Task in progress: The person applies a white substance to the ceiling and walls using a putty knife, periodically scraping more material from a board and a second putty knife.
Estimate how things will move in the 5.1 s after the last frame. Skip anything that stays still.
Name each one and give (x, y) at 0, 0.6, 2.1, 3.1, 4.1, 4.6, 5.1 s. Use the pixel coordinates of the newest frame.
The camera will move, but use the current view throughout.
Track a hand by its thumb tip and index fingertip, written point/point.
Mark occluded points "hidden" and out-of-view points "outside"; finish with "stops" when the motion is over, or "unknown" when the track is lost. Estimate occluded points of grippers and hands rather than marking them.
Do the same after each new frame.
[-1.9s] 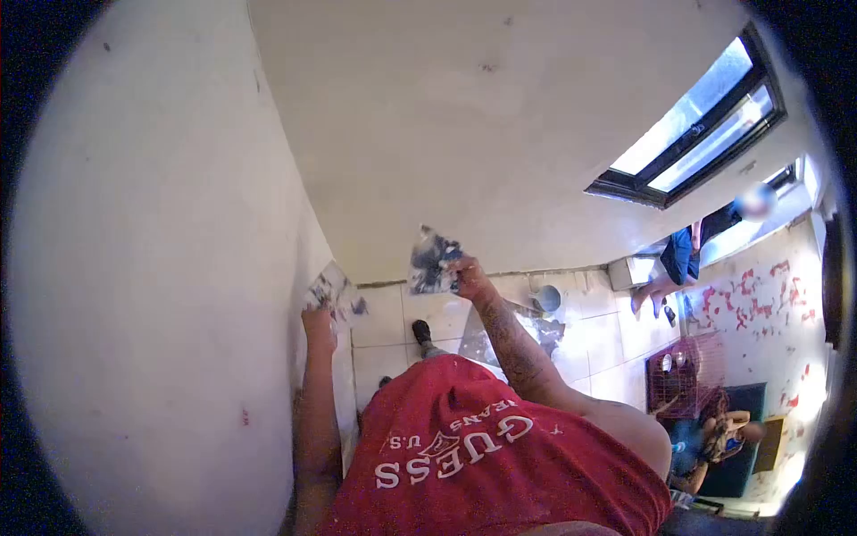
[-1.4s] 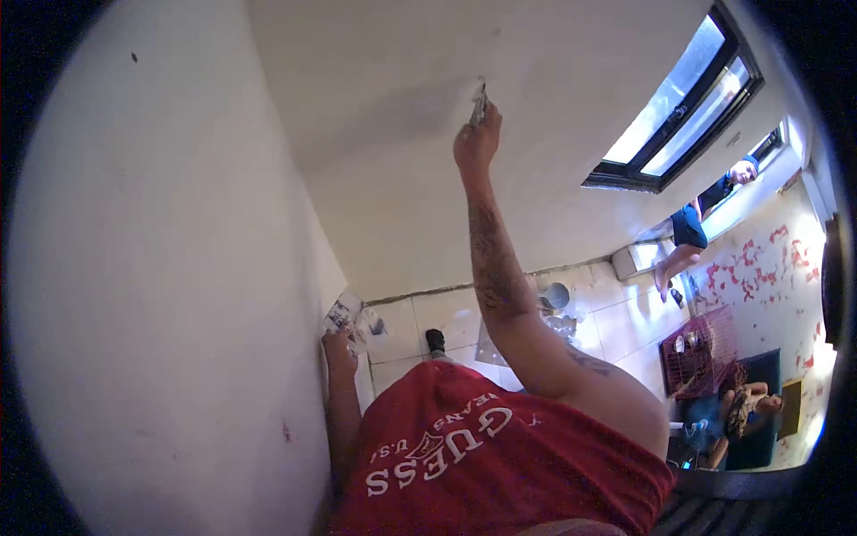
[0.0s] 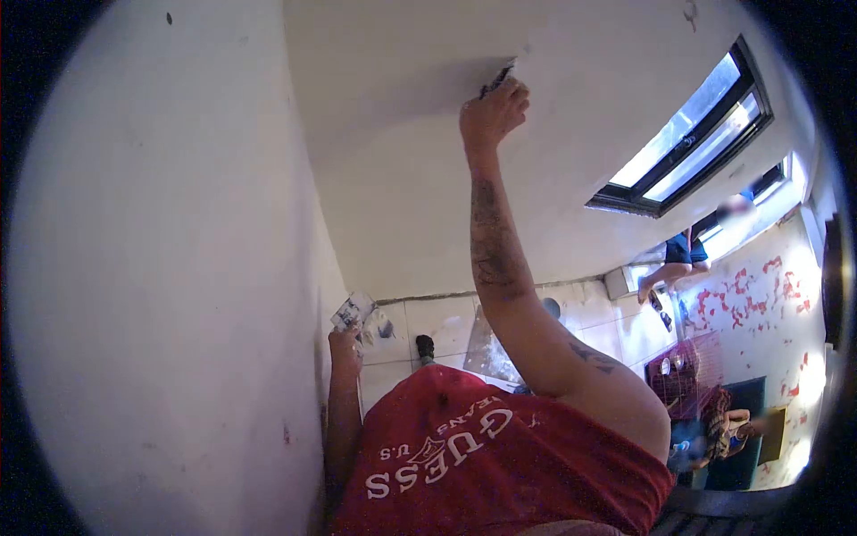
dark metal putty scraper: (498, 80) (517, 80) (476, 300) (478, 308) (467, 288) (445, 314) (489, 302)
wide putty-covered metal scraper: (362, 319) (363, 318) (436, 307) (434, 302) (411, 287) (408, 290) (406, 299)
left hand: (359, 328)/(357, 318) (362, 325)/(360, 317) (433, 307)/(435, 299) (435, 309)/(434, 298) (408, 287)/(407, 289) (408, 289)/(406, 288) (404, 294)/(401, 285)
right hand: (488, 98)/(504, 85) (502, 92)/(522, 75) (494, 327)/(480, 295) (492, 323)/(478, 301) (485, 300)/(467, 284) (470, 317)/(440, 310) (501, 318)/(484, 289)

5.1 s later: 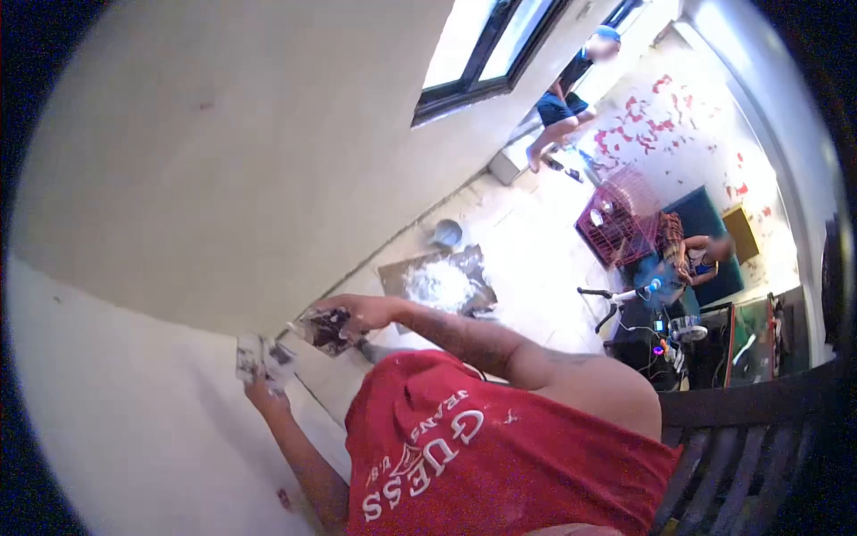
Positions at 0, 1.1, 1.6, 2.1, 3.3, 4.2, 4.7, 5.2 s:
dark metal putty scraper: (325, 330) (351, 313) (342, 316) (382, 278) (429, 375) (364, 318) (244, 192) (209, 152)
wide putty-covered metal scraper: (265, 362) (287, 367) (285, 375) (283, 373) (301, 368) (260, 394) (258, 398) (260, 391)
left hand: (259, 360)/(255, 351) (288, 376)/(277, 364) (280, 384)/(274, 372) (282, 383)/(276, 373) (294, 374)/(298, 360) (273, 418)/(261, 402) (267, 412)/(256, 402) (278, 421)/(262, 405)
right hand: (346, 339)/(314, 318) (366, 315)/(338, 288) (353, 313)/(335, 296) (393, 278)/(373, 260) (443, 380)/(439, 376) (383, 319)/(372, 317) (244, 204)/(242, 177) (211, 175)/(215, 147)

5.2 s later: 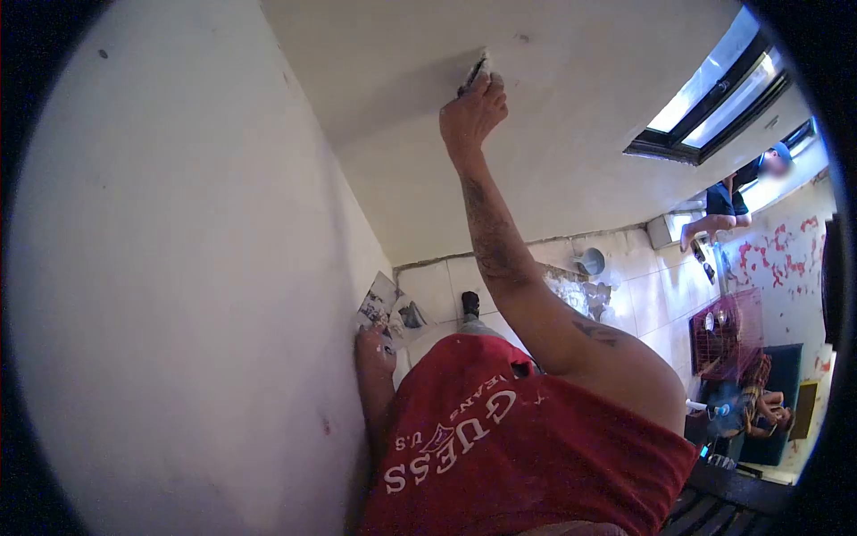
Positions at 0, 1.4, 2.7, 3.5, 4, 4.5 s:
dark metal putty scraper: (475, 74) (458, 70) (422, 113) (386, 127) (356, 119) (486, 267)
wide putty-covered metal scraper: (391, 310) (387, 312) (387, 311) (389, 311) (391, 312) (416, 312)
left hand: (390, 346)/(386, 323) (387, 332)/(383, 323) (387, 342)/(381, 322) (388, 334)/(384, 322) (393, 329)/(385, 314) (415, 343)/(410, 317)
right hand: (466, 94)/(485, 72) (451, 87)/(468, 63) (415, 130)/(416, 107) (388, 143)/(387, 113) (346, 140)/(336, 118) (501, 282)/(493, 279)

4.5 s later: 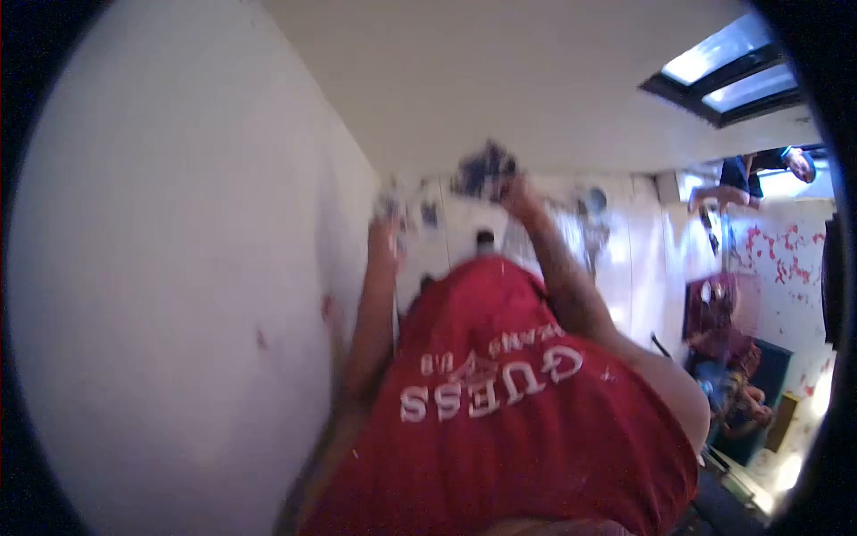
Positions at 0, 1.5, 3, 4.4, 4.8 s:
dark metal putty scraper: (483, 172) (460, 211) outside (424, 159) (461, 184)
wide putty-covered metal scraper: (408, 209) (399, 198) (363, 219) (366, 187) (402, 164)
left hand: (405, 241)/(401, 214) (398, 208)/(396, 195) (359, 247)/(356, 225) (369, 207)/(363, 191) (395, 173)/(390, 165)
right hand: (497, 188)/(489, 184) (473, 223)/(443, 219) (473, 12)/outside (435, 179)/(420, 134) (493, 195)/(457, 176)

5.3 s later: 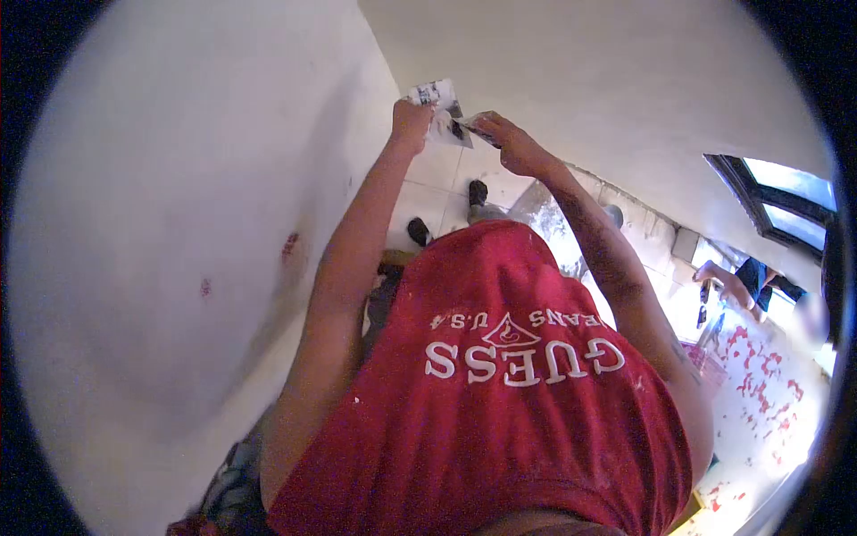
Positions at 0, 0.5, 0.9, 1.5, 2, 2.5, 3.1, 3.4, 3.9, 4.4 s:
dark metal putty scraper: (477, 129) (521, 143) (604, 93) outside outside (638, 7) (486, 92) (484, 140) (507, 119) (495, 166)
wide putty-covered metal scraper: (441, 113) (421, 130) (393, 155) (385, 157) (389, 154) (391, 153) (396, 135) (429, 116) (462, 118) (425, 125)
left hand: (439, 109)/(440, 107) (410, 135)/(414, 123) (386, 158)/(384, 159) (381, 155)/(377, 152) (382, 154)/(382, 149) (381, 151)/(379, 148) (388, 157)/(385, 127) (427, 129)/(425, 108) (456, 112)/(456, 109) (411, 131)/(421, 115)
right hand: (510, 149)/(472, 123) (540, 162)/(522, 120) (609, 107)/(625, 85) (540, 8)/outside outside (608, 4)/(654, 16) (491, 108)/(509, 67) (494, 167)/(482, 126) (533, 143)/(503, 112) (513, 178)/(492, 153)

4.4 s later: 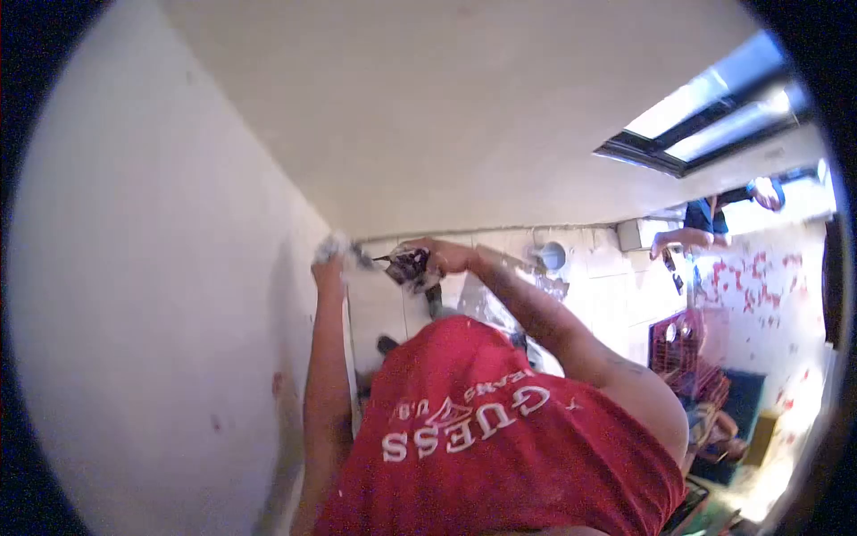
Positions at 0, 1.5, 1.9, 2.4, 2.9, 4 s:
dark metal putty scraper: (408, 268) (448, 48) (332, 172) (397, 254) (409, 232) (449, 217)
wide putty-covered metal scraper: (345, 255) (319, 278) (319, 274) (345, 253) (378, 239) (331, 282)
left hand: (336, 265)/(339, 247) (314, 284)/(310, 275) (312, 290)/(312, 274) (344, 262)/(340, 246) (367, 231)/(370, 232) (319, 274)/(317, 285)
right hand: (428, 271)/(402, 258) (423, 67)/(458, 52) (331, 190)/(337, 157) (416, 274)/(391, 243) (431, 239)/(404, 222) (454, 226)/(449, 218)

